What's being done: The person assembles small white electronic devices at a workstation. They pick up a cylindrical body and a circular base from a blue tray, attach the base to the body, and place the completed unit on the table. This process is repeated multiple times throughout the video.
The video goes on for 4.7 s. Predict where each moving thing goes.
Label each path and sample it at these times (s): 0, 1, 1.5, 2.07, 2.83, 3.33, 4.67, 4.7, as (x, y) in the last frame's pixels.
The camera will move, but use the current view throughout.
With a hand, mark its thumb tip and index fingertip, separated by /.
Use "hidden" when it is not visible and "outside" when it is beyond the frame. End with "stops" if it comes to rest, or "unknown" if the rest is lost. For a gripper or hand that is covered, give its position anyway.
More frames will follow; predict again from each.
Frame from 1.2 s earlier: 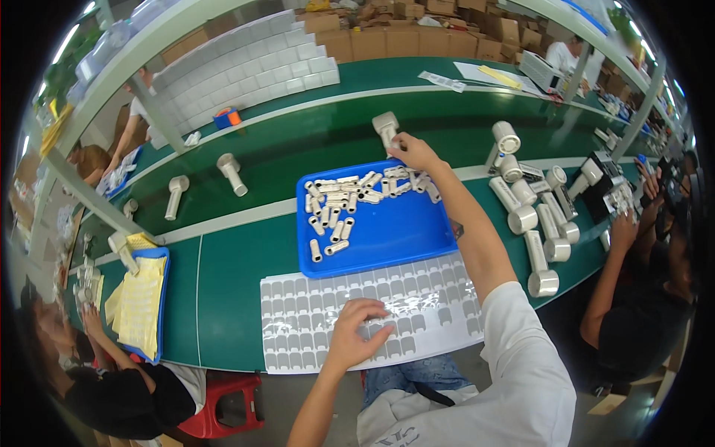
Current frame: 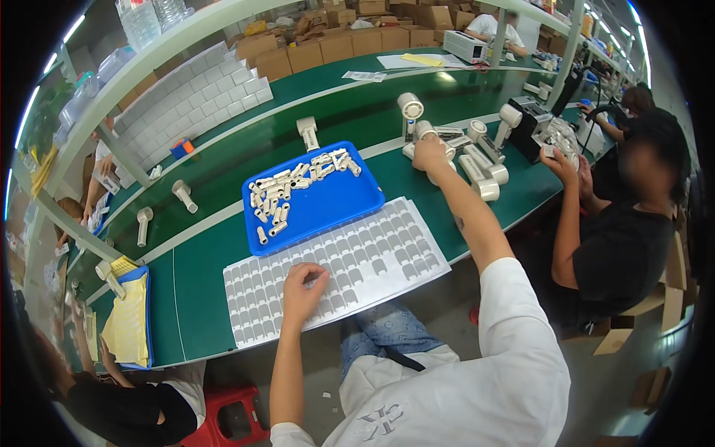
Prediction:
white handheld fan with open handle: (431, 152) (341, 252) (347, 252) (347, 252) (347, 252) (347, 252) (349, 266) (348, 265)
small white plastic cover: hidden (356, 166) (341, 216) (330, 244) (329, 245) (333, 239) (338, 271) (337, 270)
white handheld fan with open handle: (410, 114) (410, 114) (410, 114) (408, 111) (365, 128) (370, 126) stops
left hand: (325, 275)/(322, 272) (343, 269)/(335, 249) (345, 255)/(328, 229) (338, 252)/(330, 241) (338, 255)/(330, 243) (343, 250)/(336, 235) (350, 274)/(343, 258) (350, 272)/(343, 256)
right hand: (417, 160)/(420, 148) (361, 172)/(359, 161) (360, 215)/(343, 208) (402, 116)/(400, 88) (367, 127)/(359, 107) (373, 125)/(367, 107) (368, 259)/(354, 255) (368, 258)/(354, 254)

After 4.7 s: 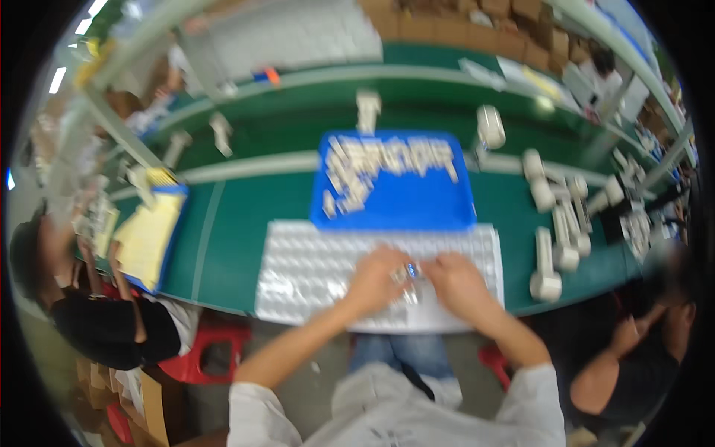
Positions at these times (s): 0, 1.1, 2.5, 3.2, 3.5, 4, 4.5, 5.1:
white handheld fan with open handle: (412, 273) (424, 292) (373, 252) (368, 277) (382, 278) (426, 291) (436, 308) (436, 308)
small white plastic cover: (399, 274) (428, 285) (371, 241) hidden hidden hidden hidden hidden
gray sticker: hidden hidden hidden hidden (467, 288) (490, 295) (446, 312) (442, 310)
left hand: (411, 282)/(412, 263) (420, 297)/(415, 286) (368, 255)/(356, 224) (336, 254)/(356, 231) (382, 255)/(377, 237) (435, 294)/(442, 283) (457, 314)/(451, 296) (458, 316)/(449, 293)
right hand: (436, 276)/(424, 265) (430, 302)/(424, 274) (474, 307)/(472, 292) (475, 312)/(471, 303) (472, 313)/(471, 304) (495, 311)/(498, 302) (453, 317)/(478, 267) (449, 315)/(468, 271)

